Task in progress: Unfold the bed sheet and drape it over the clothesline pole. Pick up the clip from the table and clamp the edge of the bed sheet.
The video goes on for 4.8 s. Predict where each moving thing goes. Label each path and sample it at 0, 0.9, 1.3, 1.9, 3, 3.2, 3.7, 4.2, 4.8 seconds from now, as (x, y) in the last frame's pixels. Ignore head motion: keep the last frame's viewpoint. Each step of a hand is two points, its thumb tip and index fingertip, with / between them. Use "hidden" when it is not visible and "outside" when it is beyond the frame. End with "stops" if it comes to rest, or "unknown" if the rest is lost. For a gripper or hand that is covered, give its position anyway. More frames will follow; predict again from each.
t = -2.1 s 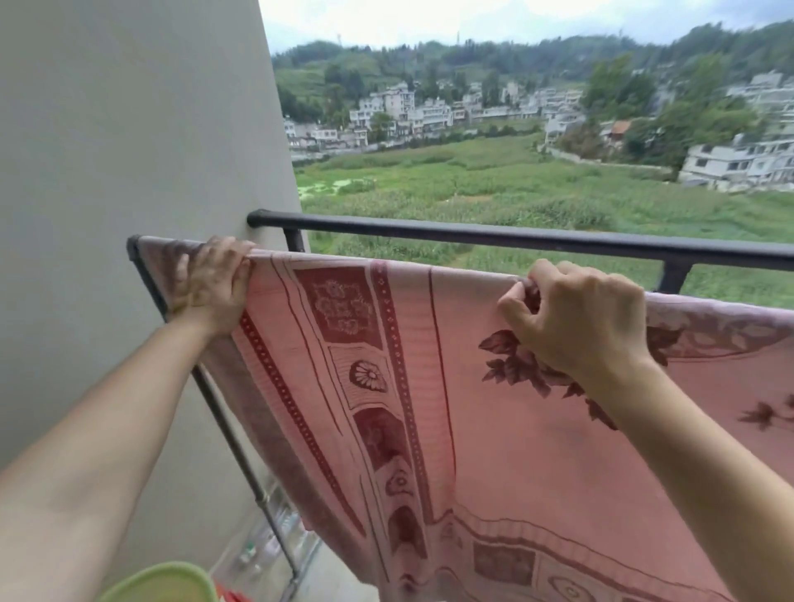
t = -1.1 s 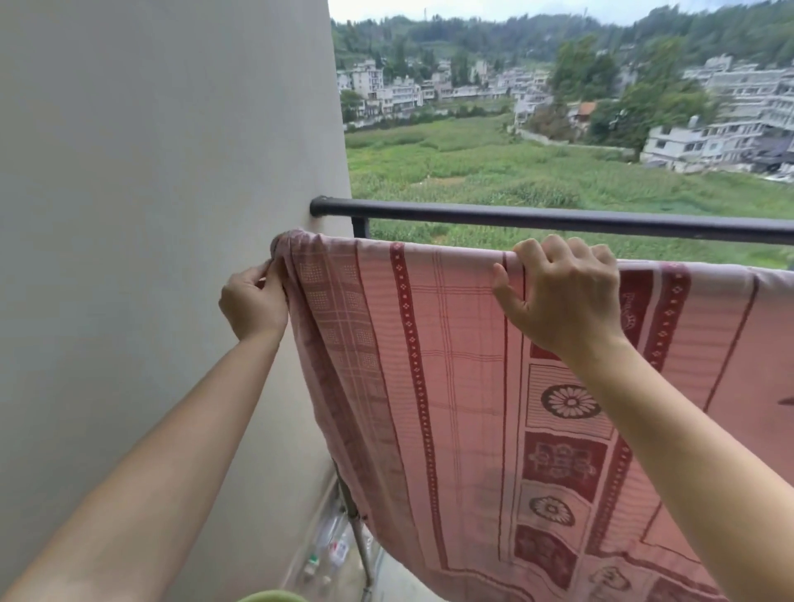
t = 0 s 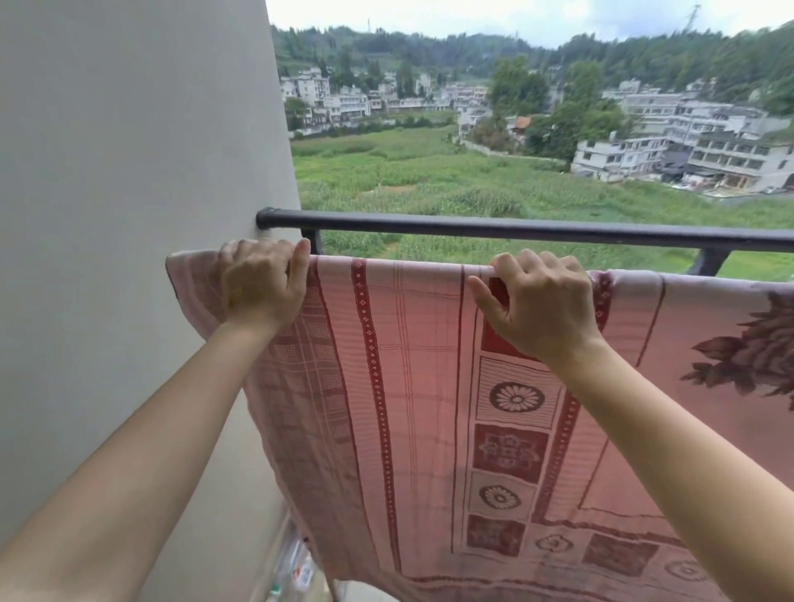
pink floral bed sheet: (509, 428) outside outside outside outside outside outside outside outside
left hand: (303, 240)/(289, 262) (772, 285)/(684, 274) outside outside outside outside outside unknown
right hand: (476, 278)/(511, 278) outside outside outside outside outside outside unknown

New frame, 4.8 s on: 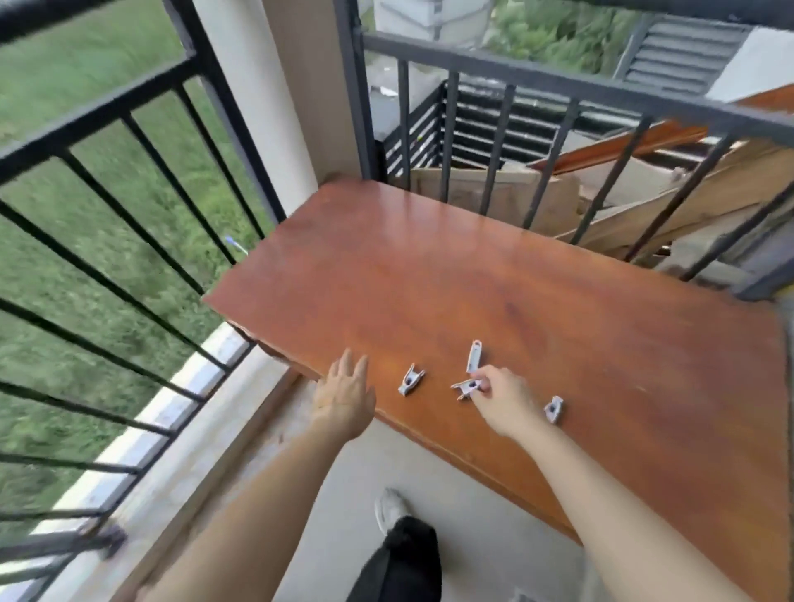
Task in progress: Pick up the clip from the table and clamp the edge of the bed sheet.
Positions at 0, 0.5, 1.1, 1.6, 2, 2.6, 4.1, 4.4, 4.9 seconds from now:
light grey clip: (411, 380) (400, 366) (66, 414) outside outside outside outside outside outside
left hand: (372, 384)/(363, 352) (326, 391)/(336, 370) outside outside outside outside outside outside (282, 369)/(270, 357)
right hand: (475, 389)/(470, 378) (411, 369)/(409, 361) (90, 421)/(88, 401) outside outside outside outside outside (385, 344)/(388, 315)

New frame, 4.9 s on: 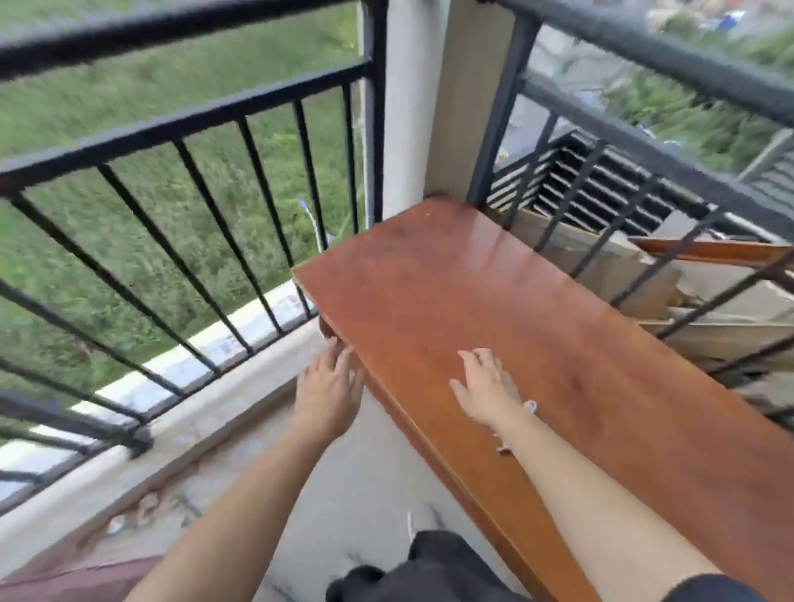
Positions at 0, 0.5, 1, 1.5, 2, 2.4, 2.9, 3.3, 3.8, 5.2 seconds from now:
pink floral bed sheet: (81, 586) (81, 586) (81, 586) (81, 586) outside outside outside outside stops
light grey clip: (502, 446) (508, 434) (474, 392) (265, 419) (166, 503) (141, 533) (98, 563) (126, 544) (162, 520) hidden
light grey clip: (530, 407) (530, 407) (530, 407) (530, 407) (530, 407) (530, 407) (530, 407) (530, 407) (530, 407) outside
left hand: (361, 369)/(350, 353) (447, 459)/(444, 435) (401, 422)/(395, 406) (198, 530)/(158, 504) outside/(59, 586) (99, 572)/(83, 584) (103, 569)/(90, 576) (147, 511)/(125, 488) (379, 409)/(366, 387) outside
right hand: (454, 377)/(462, 350) (519, 460)/(514, 430) (464, 399)/(471, 383) (278, 421)/(277, 411) (190, 507)/(190, 495) (173, 526)/(171, 527) (125, 575)/(122, 555) (221, 483)/(217, 442) (446, 390)/(461, 364) outside

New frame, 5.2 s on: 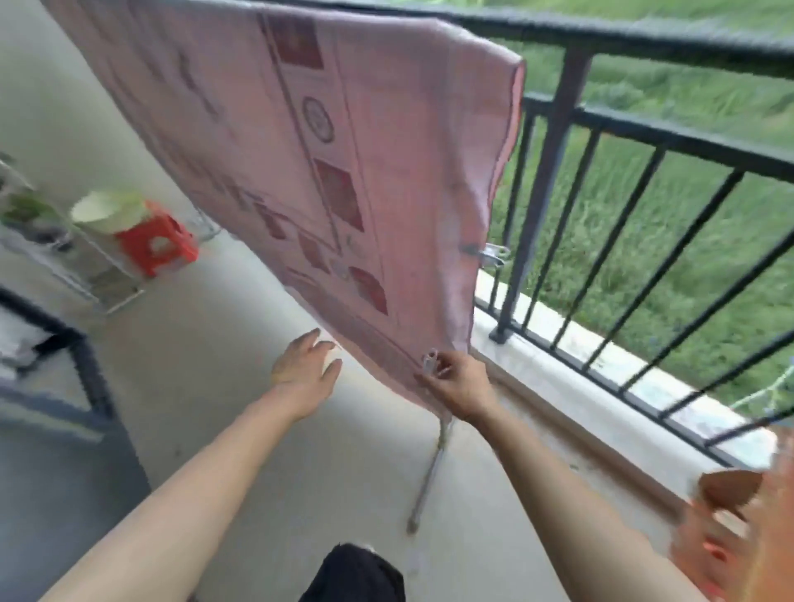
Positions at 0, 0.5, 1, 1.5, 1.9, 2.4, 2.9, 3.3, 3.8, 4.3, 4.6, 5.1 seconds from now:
pink floral bed sheet: (310, 174) (310, 174) (310, 174) (310, 174) (310, 174) (310, 174) (310, 174) (310, 174) (109, 43) (99, 45) stops
light grey clip: (431, 362) (187, 215) (128, 146) (83, 107) (66, 88) (89, 77) (105, 85) (112, 86) (102, 75) (64, 42) (70, 32) (94, 51)
left hand: (336, 359)/(332, 342) (96, 223)/(75, 204) (84, 156)/(59, 143) (42, 124)/(19, 114) (27, 101)/(10, 94) (57, 92)/(46, 88) (90, 91)/(81, 84) (95, 61)/(108, 61) (95, 62)/(109, 68) (90, 58)/(102, 67) (90, 60)/(98, 65) (93, 64)/(98, 68)
right hand: (419, 372)/(432, 381) (175, 194)/(198, 186) (130, 144)/(124, 141) (80, 99)/(80, 102) (65, 81)/(64, 82) (88, 69)/(86, 72) (104, 76)/(104, 81) (108, 77)/(107, 77) (93, 64)/(94, 63) (46, 30)/(50, 30) (49, 22)/(52, 22) (71, 42)/(75, 42)

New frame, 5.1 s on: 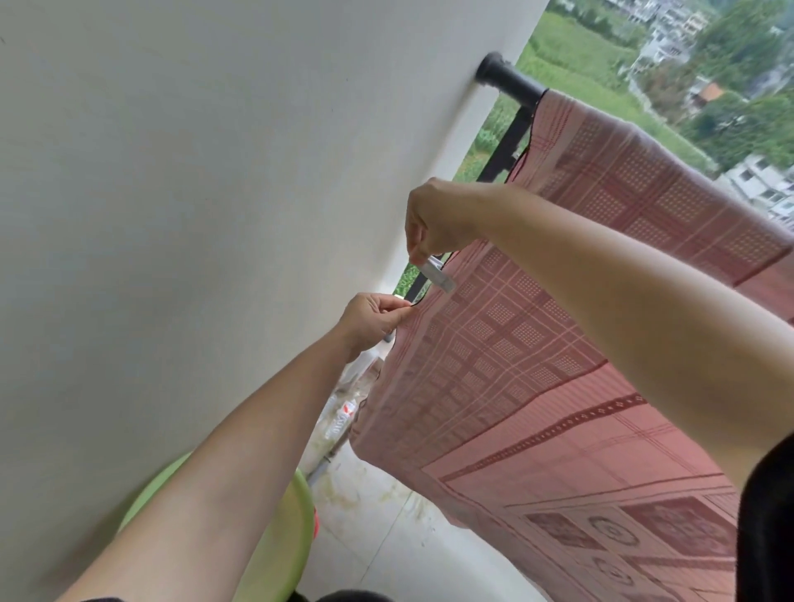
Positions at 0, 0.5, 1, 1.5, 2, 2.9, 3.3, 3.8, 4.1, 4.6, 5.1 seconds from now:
pink floral bed sheet: (595, 372) (426, 283) stops
left hand: (416, 309)/(415, 311) (386, 317)/(385, 325) (538, 425)/(534, 385) outside outside unknown
right hand: (410, 261)/(410, 253) (435, 267)/(426, 230) (660, 499)/(690, 455) outside outside unknown

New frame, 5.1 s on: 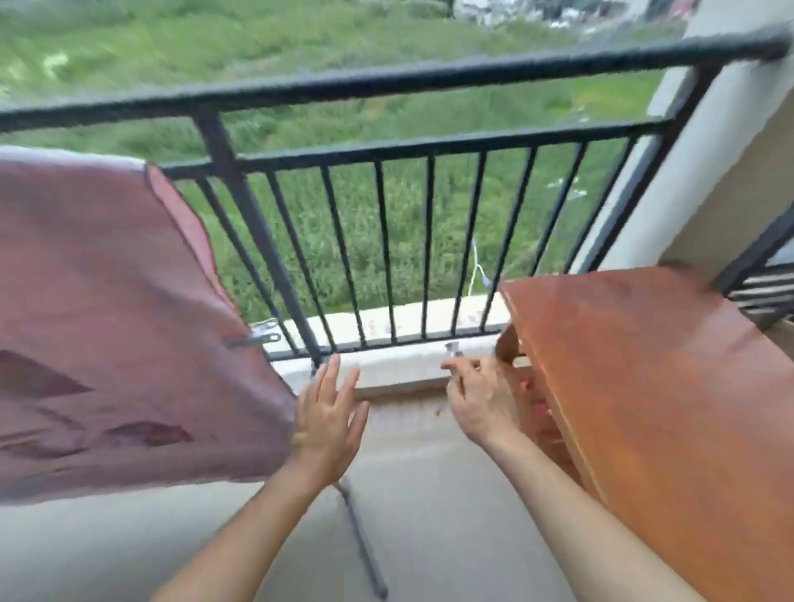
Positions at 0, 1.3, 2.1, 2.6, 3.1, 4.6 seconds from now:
pink floral bed sheet: (118, 335) (118, 335) (118, 335) (118, 335) (118, 335) outside
light grey clip: (454, 353) outside outside outside outside outside
left hand: (362, 407)/(354, 382) outside outside outside outside outside
right hand: (454, 384)/(444, 369) outside outside outside outside outside

